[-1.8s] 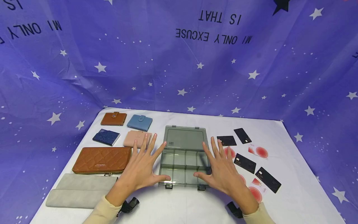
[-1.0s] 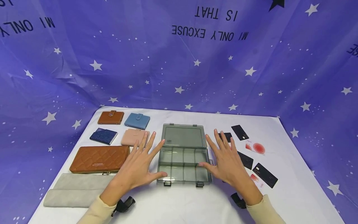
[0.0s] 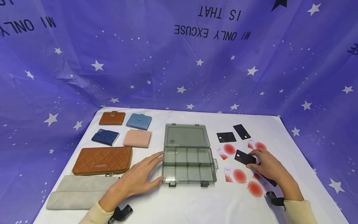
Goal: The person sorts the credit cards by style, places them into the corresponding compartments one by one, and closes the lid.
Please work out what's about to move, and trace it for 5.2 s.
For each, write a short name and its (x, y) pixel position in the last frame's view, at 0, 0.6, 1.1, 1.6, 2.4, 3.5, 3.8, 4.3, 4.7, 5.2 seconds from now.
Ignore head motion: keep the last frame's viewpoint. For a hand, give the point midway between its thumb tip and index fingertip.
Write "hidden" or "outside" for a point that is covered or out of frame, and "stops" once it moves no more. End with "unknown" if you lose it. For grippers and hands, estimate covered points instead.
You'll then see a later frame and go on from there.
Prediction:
black credit card: (245, 158) (248, 155) (223, 144) (195, 150) (178, 156) stops
right hand: (248, 162) (253, 154) (231, 144) (202, 149) (184, 155) (186, 156) (204, 144) (227, 135) (231, 138) (236, 137)

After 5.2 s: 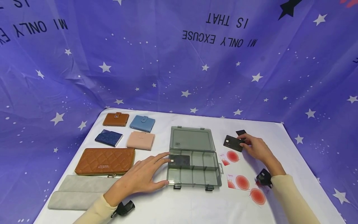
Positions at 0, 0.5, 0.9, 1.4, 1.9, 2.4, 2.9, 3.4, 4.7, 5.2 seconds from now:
black credit card: (234, 143) (214, 145) (192, 158) (181, 159) stops
black credit card: (270, 180) (270, 180) (270, 180) (270, 180) (270, 180) (270, 180) (270, 180) (270, 180) (237, 158) (200, 156)
right hand: (239, 142) (222, 146) (198, 157) (188, 159) (186, 159) (216, 156) (255, 165) (273, 183) (246, 159) (207, 156)

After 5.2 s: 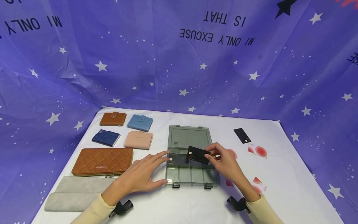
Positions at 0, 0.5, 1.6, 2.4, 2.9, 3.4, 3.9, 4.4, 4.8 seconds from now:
black credit card: (199, 155) (183, 157) (177, 159) (177, 159) (177, 159) (177, 159) (177, 159) (177, 159) hidden
black credit card: (242, 136) (242, 136) (242, 136) (242, 135) (242, 135) (238, 135) (211, 141) (187, 158) (181, 159)
right hand: (205, 154) (190, 156) (192, 155) (243, 135) (245, 138) (243, 135) (217, 140) (193, 157) (188, 158)

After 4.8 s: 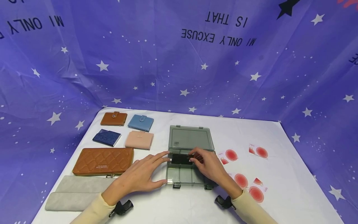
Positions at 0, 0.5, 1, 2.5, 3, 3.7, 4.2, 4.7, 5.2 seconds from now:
red and white credit card: (229, 156) (229, 156) (229, 156) (231, 156) (205, 158) (179, 175) stops
right hand: (188, 159) (186, 158) (216, 148) (238, 155) (213, 158) (185, 174) (190, 174) (225, 168) (239, 179)

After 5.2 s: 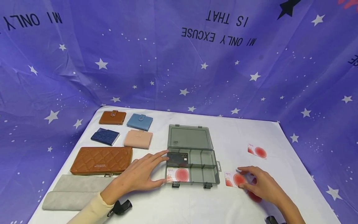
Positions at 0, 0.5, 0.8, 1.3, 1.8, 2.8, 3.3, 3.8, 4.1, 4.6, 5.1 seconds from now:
red and white credit card: (235, 180) (236, 180) (237, 177) (222, 163) (188, 172) (177, 174) stops
red and white credit card: (255, 193) (255, 193) (255, 193) (255, 193) (255, 193) (255, 193) (255, 193) (256, 190) (258, 191) (260, 191) (247, 176)
right hand: (238, 179) (240, 183) (243, 177) (231, 163) (195, 169) (193, 171) (240, 173) (253, 183) (261, 192) (263, 193) (254, 175)

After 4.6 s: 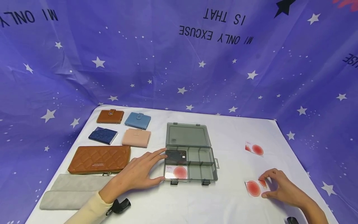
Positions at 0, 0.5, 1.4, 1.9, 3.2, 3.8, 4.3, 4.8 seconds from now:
red and white credit card: (257, 188) (244, 173) (183, 171) (176, 172) stops
red and white credit card: (255, 149) (255, 149) (255, 149) (255, 149) (255, 149) (256, 150) (257, 151) (244, 149)
right hand: (260, 190) (251, 173) (189, 169) (184, 171) (250, 145) (260, 152) (263, 155) (253, 151)

